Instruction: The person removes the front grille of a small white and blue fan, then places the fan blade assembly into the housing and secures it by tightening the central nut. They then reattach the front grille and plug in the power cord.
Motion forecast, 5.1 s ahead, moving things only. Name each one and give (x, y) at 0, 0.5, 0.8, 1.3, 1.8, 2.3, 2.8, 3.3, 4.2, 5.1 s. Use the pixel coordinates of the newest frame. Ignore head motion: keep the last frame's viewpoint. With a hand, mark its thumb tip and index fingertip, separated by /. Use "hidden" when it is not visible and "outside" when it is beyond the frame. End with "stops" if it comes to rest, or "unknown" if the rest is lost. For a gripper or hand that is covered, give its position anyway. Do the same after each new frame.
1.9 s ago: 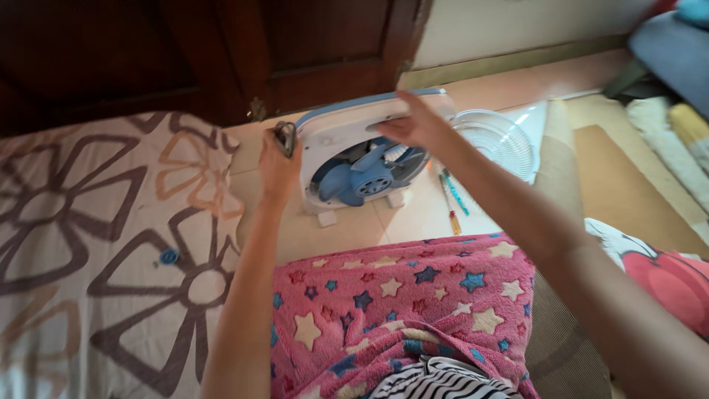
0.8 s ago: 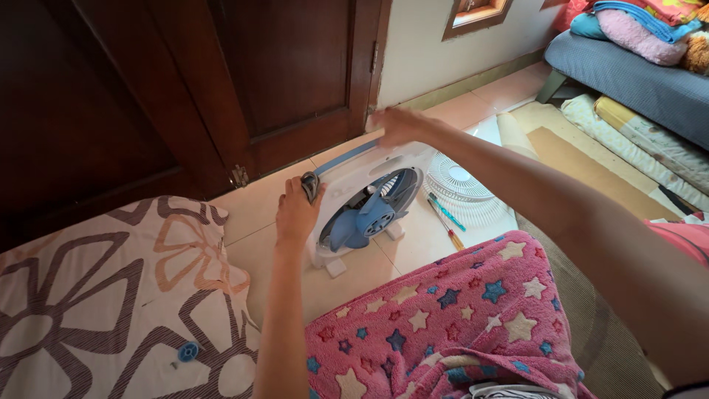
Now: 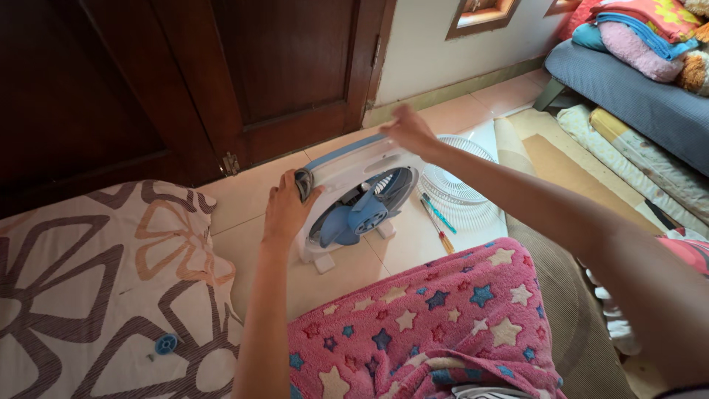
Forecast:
white and blue box fan: (359, 195) (343, 205) (339, 199) (339, 196) (352, 187) (352, 159) (347, 151) (362, 138) (388, 141) (381, 134)
bundled black power cord: (302, 183) (289, 190) (283, 188) (288, 188) (251, 214) (331, 216) (394, 188) (401, 176) (461, 160) (454, 121)
round white grille knob: hidden hidden hidden hidden hidden (322, 181) (336, 181) (353, 171) (381, 176) (367, 158)
left hand: (322, 190)/(294, 173) (315, 195)/(285, 177) (309, 194)/(280, 179) (311, 194)/(287, 180) (271, 206)/(269, 211) (343, 215)/(338, 218) (404, 189)/(392, 185) (407, 176)/(406, 182) (459, 178)/(432, 154) (361, 128)/(364, 93)
right hand: (377, 134)/(388, 114) (369, 128)/(388, 154) (371, 101)/(394, 138) (346, 130)/(384, 147) (343, 130)/(365, 133) (338, 120)/(349, 118) (344, 120)/(345, 103) (372, 116)/(368, 81) (435, 176)/(441, 155) (427, 142)/(438, 125)

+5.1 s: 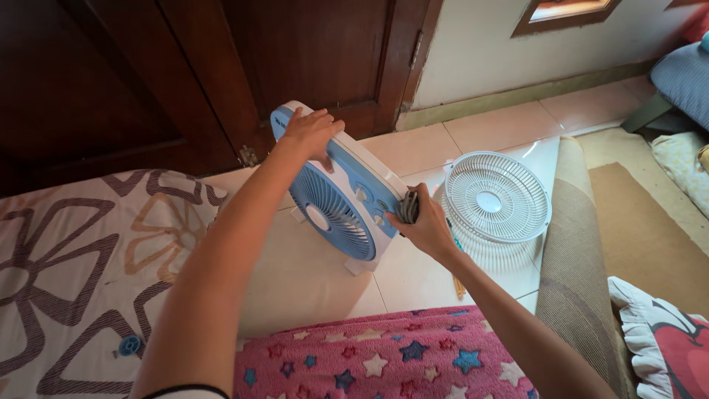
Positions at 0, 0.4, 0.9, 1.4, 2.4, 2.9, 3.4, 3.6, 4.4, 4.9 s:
white and blue box fan: (341, 191) (335, 185) (343, 200) (335, 189) (347, 178) (347, 176) (343, 192) (336, 197) (331, 207) (325, 191)
bundled black power cord: (409, 207) (418, 180) (413, 146) (418, 135) (423, 226) (427, 236) (431, 231) stops
round white grille knob: (318, 217) (329, 219) (347, 237) (341, 227) (354, 215) (354, 215) (350, 230) (344, 235) (342, 245) (336, 230)
left hand: (325, 176)/(339, 132) (320, 180)/(319, 140) (337, 189)/(318, 153) (337, 174)/(311, 136) (370, 152)/(353, 126) (371, 153)/(354, 127) (369, 162)/(352, 129) (322, 164)/(289, 132) (324, 201)/(310, 154) (322, 192)/(303, 137)
right hand: (385, 216)/(408, 193) (402, 194)/(416, 166) (420, 174)/(415, 139) (411, 156)/(413, 130) (425, 208)/(418, 204) (432, 221)/(418, 225) (429, 173)/(423, 175) (410, 147)/(419, 128) (384, 160)/(389, 130) (381, 177)/(387, 145)

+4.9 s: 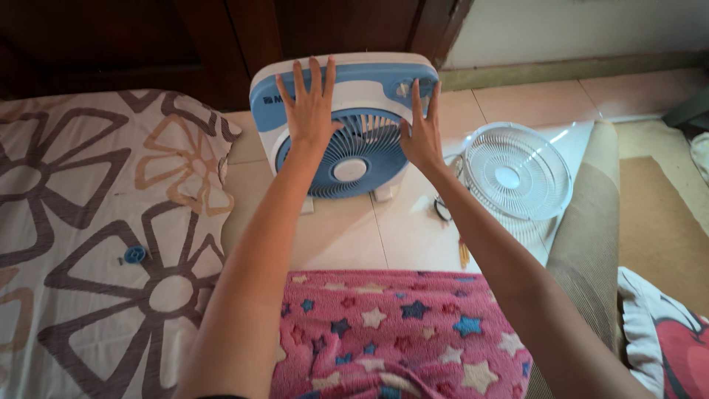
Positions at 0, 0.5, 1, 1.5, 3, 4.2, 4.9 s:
white and blue box fan: (343, 126) (339, 103) (338, 102) (340, 102) (341, 118) (337, 115) (337, 112)
round white grille knob: (349, 170) (345, 146) (343, 143) (343, 144) (347, 161) stops
left hand: (340, 129)/(328, 58) (326, 101)/(320, 29) (328, 96)/(319, 27) (330, 92)/(320, 27) (318, 112)/(307, 48) (317, 112)/(304, 44) (319, 108)/(307, 41)
right hand: (405, 120)/(418, 81) (360, 139)/(369, 123) (328, 153)/(354, 132) (329, 153)/(350, 131) (335, 154)/(360, 152) (338, 150)/(356, 161) (330, 162)/(363, 149)

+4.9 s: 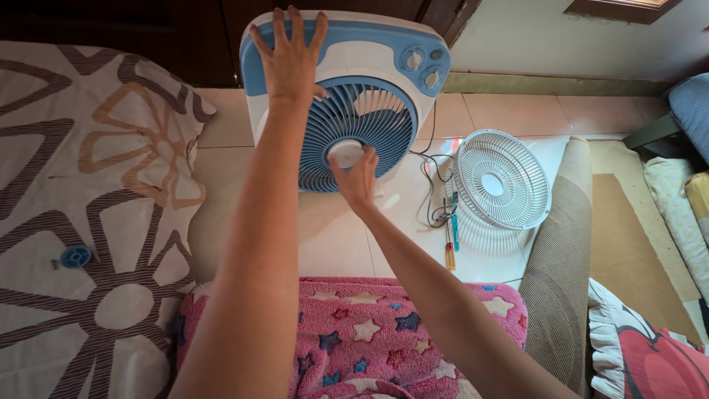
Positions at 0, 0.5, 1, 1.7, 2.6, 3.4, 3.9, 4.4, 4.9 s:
right hand: (329, 158)/(366, 147) (328, 158)/(363, 148) (336, 153)/(365, 159) (328, 162)/(363, 149) (329, 170)/(361, 148) (342, 155)/(370, 152) (332, 165)/(361, 151) (337, 155)/(360, 163) (338, 154)/(369, 157)

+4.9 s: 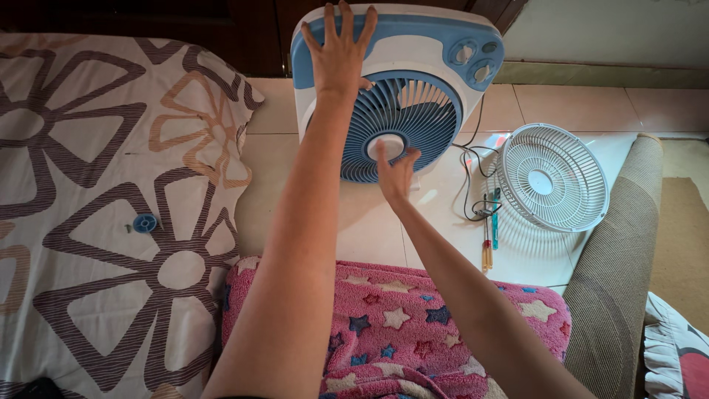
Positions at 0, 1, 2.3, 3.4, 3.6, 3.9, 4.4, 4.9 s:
right hand: (378, 141)/(409, 146) (374, 143)/(408, 138) (367, 153)/(407, 141) (371, 142)/(408, 140) (364, 155)/(399, 140) (380, 142)/(408, 148) (366, 156)/(402, 141) (377, 145)/(397, 156)

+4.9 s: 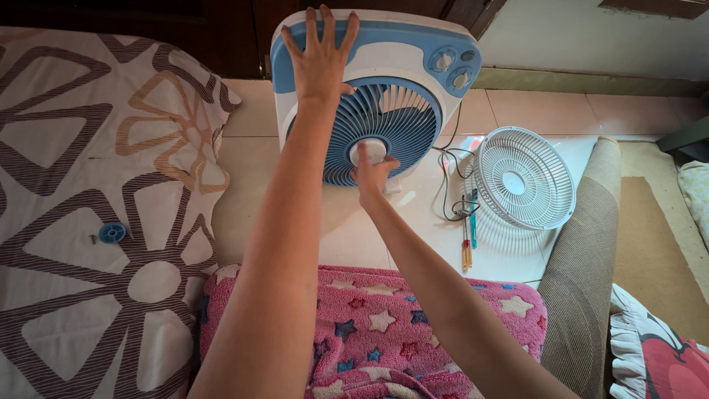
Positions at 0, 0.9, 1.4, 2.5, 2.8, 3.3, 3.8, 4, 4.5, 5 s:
right hand: (360, 147)/(379, 158) (355, 150)/(384, 153) (362, 147)/(388, 151) (347, 151)/(391, 145) (344, 157)/(390, 149) (372, 142)/(379, 159) (370, 149)/(388, 162) (373, 143)/(376, 160) (345, 158)/(386, 141) (368, 141)/(380, 158)

